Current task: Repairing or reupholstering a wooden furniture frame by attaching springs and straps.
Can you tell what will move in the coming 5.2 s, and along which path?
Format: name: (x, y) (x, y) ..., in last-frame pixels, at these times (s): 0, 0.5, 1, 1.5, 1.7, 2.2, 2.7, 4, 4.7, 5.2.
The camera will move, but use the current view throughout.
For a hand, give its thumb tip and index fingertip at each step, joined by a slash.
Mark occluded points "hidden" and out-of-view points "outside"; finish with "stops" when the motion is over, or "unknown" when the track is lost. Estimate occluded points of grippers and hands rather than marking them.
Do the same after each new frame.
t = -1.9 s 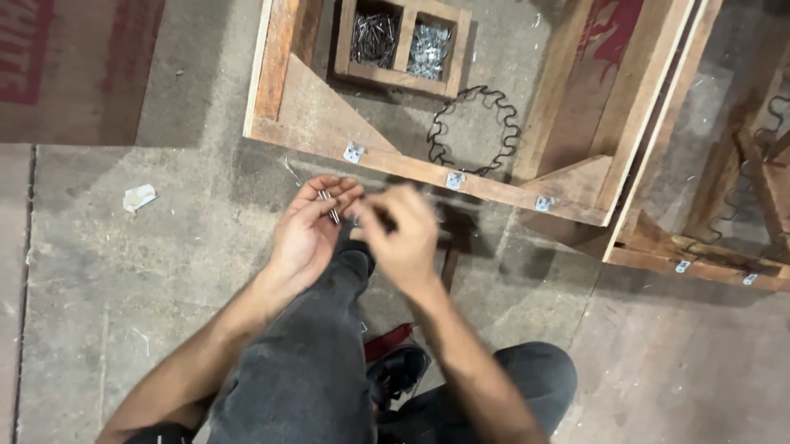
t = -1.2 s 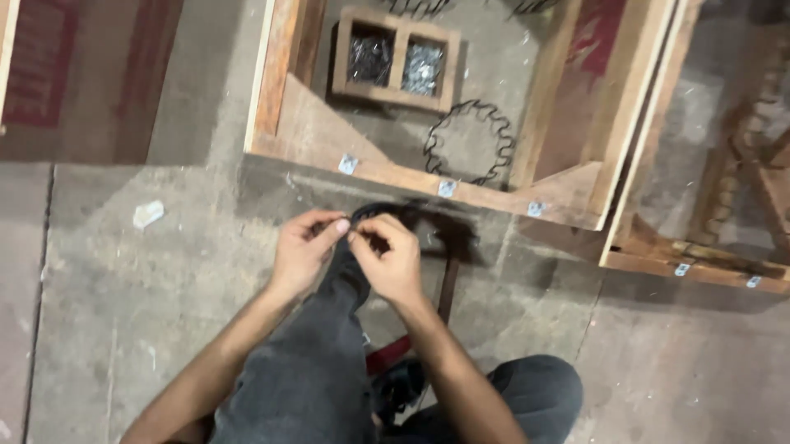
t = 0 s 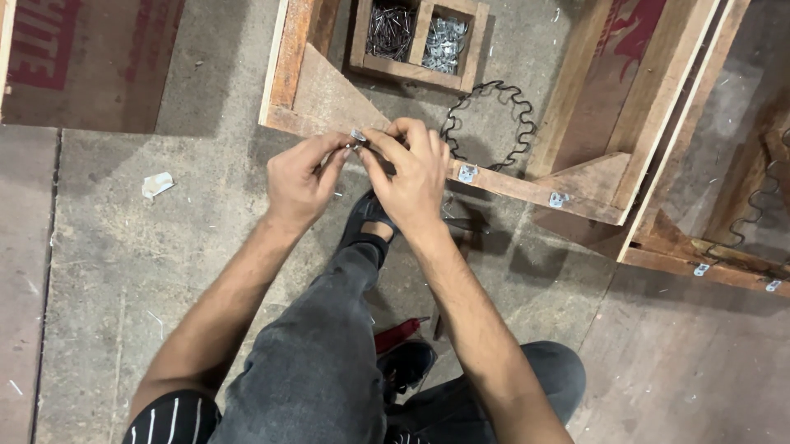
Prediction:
hammer with wooden handle: (449, 277) (449, 277) (449, 277) (459, 269) (449, 301) (398, 265) (383, 249) (403, 239) (383, 243) (436, 273)
left hand: (346, 150)/(349, 136) (349, 153)/(351, 140) (352, 153)/(353, 142) (353, 150)/(355, 139) (352, 148)/(353, 138) (352, 151)/(350, 142) (354, 159)/(354, 143) (335, 139)/(359, 124) (330, 140)/(355, 125) (329, 135)/(354, 122)
right hand: (362, 155)/(367, 132) (365, 155)/(371, 131) (419, 209)/(427, 194) (448, 269)/(462, 266) (445, 287)/(451, 278) (417, 289)/(407, 292) (409, 274)/(411, 279) (429, 267)/(418, 275) (408, 268)/(404, 282) (443, 293)/(434, 306)

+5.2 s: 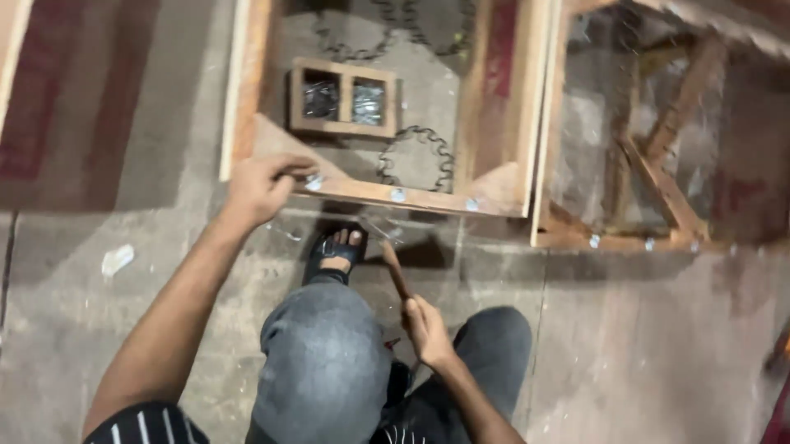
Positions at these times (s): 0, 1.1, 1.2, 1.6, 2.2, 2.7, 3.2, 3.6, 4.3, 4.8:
hammer with wooden handle: (400, 281) (533, 313) (548, 299) (527, 218) (538, 137) (535, 116) (535, 116) (535, 116) (535, 116) (520, 134)
curled zigzag spring: (439, 25) (439, 25) (439, 25) (447, 37) (494, 78) (489, 92) (461, 43) (490, 10) (483, 24) (478, 16)
left hand: (289, 177)/(308, 165) (414, 110)/(414, 112) (428, 109)/(424, 105) (448, 73)/(443, 72) (486, 63)/(483, 81) (455, 97)/(458, 107) (473, 34)/(461, 59) (523, 32)/(515, 53) (516, 4)/(510, 26) (501, 13)/(496, 32)
right hand: (411, 301)/(406, 316) (529, 332)/(505, 332) (540, 307)/(518, 308) (526, 234)/(538, 229) (495, 92)/(514, 68) (504, 79)/(498, 79) (489, 87)/(512, 61) (501, 135)/(504, 128) (502, 139)/(504, 134) (533, 159)/(537, 155)

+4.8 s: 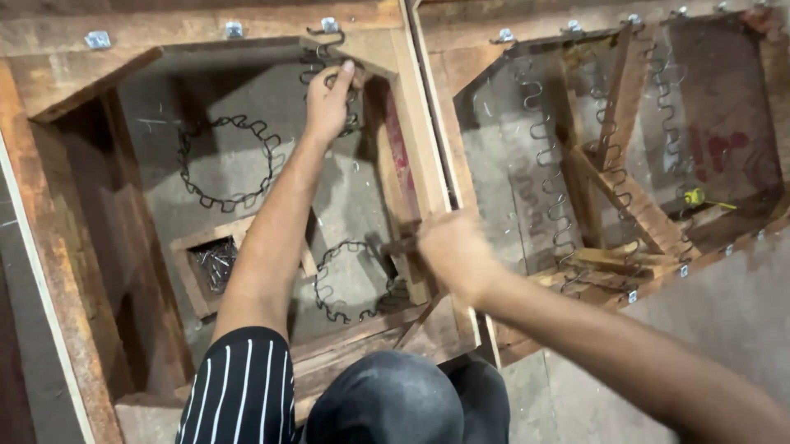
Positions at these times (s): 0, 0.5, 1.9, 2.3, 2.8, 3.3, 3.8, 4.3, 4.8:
hammer with wooden handle: (422, 242) (389, 97) (407, 79) (392, 81) (383, 75) (383, 67) (385, 87) (392, 69) (423, 68)
left hand: (351, 66)/(359, 85) (355, 78)/(363, 99) (353, 120)/(367, 121) (324, 21)/(322, 12) (324, 16)/(322, 13) (328, 23)/(325, 15) (268, 5)/(279, 19) (271, 15)/(283, 15) (284, 24)/(289, 27)
right hand: (453, 246)/(457, 235) (417, 139)/(404, 175) (378, 134)/(380, 137) (392, 130)/(385, 140) (397, 119)/(385, 137) (395, 105)/(386, 134) (409, 85)/(403, 124) (400, 108)/(400, 141) (426, 107)/(409, 145)

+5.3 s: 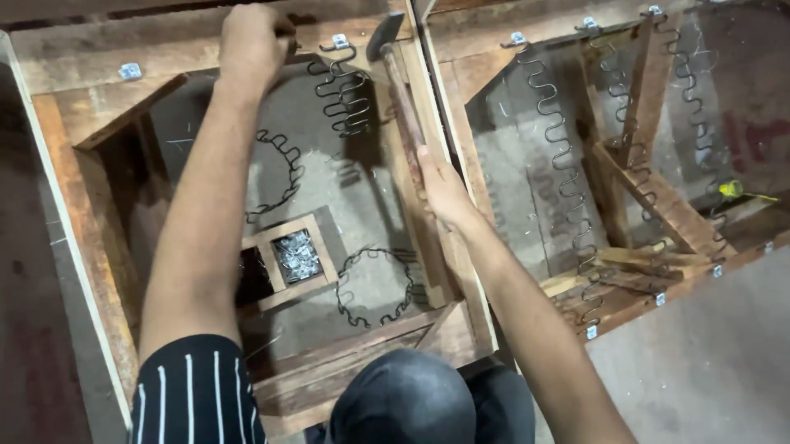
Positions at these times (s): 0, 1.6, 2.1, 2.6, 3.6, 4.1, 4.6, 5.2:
hammer with wooden handle: (407, 111) (453, 69) (399, 92) (425, 95) (420, 125) stops
curled zigzag spring: (257, 175) (257, 175) (257, 175) (257, 175) (269, 189) (315, 195) (317, 203) (348, 284)
left hand: (289, 33)/(290, 25) (317, 26)/(314, 24) (312, 15)/(311, 10) unknown
right hand: (423, 147)/(417, 182) (444, 101)/(428, 138) (420, 115)/(416, 147) (431, 122)/(443, 120) (356, 194)/(357, 172) (363, 197)/(361, 185) (380, 196)/(378, 199) (369, 221)/(356, 203)

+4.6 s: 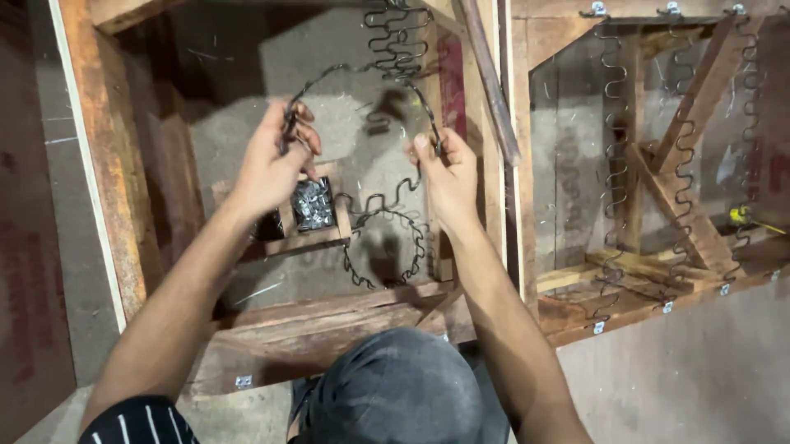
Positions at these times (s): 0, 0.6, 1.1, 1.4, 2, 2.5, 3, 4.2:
hammer with wooden handle: (490, 72) (490, 72) (490, 72) (490, 72) (490, 72) (500, 41) (392, 72) outside
curled zigzag spring: (368, 123) (392, 213) (344, 119) (337, 40) (338, 8) (340, 9) (317, 11) (313, 26)
left hand: (305, 153)/(311, 122) (372, 222)/(381, 233) (345, 93)/(348, 101) outside (345, 18)/(339, 19) (340, 29)/(343, 37) (336, 32)/(340, 38) (329, 37)/(334, 45)
right hand: (425, 134)/(421, 138) (411, 158)/(400, 137) (364, 94)/(350, 107) (351, 48)/(339, 60) (353, 63)/(339, 65) (498, 80)/(525, 55) (403, 91)/(386, 105) (394, 37)/(404, 36)

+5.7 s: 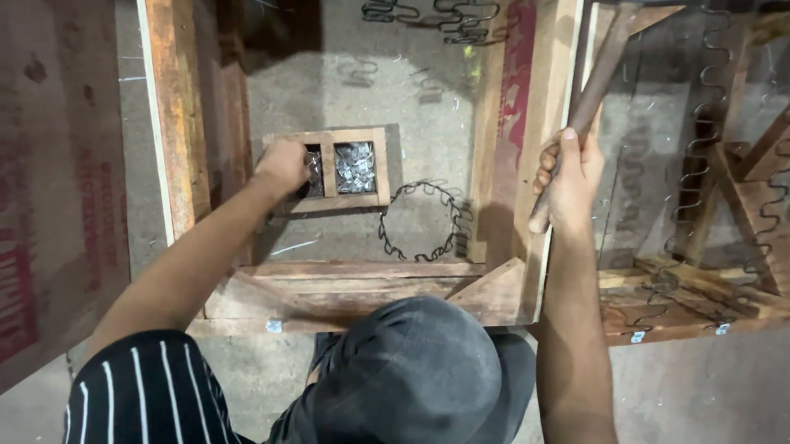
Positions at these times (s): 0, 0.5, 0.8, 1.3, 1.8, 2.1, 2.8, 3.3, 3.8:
hammer with wooden handle: (588, 105) (444, 101) (449, 109) (507, 124) (505, 108) (508, 106) (480, 41) outside outside
small bunch of nails: hidden (380, 202) (406, 186) (420, 170) (401, 176) (427, 140) hidden hidden hidden
left hand: (303, 170)/(300, 162) (373, 192)/(382, 192) (401, 173)/(411, 177) (410, 131)/(417, 155) (403, 137)/(417, 149) (425, 139)/(430, 131) outside outside (388, 4)/(387, 8)
right hand: (569, 131)/(558, 143) (417, 171)/(422, 156) (419, 171)/(431, 163) (446, 150)/(462, 150) (443, 139)/(461, 140) (447, 134)/(464, 133) (476, 94)/(467, 97) (477, 15)/(477, 36) outside/(485, 31)

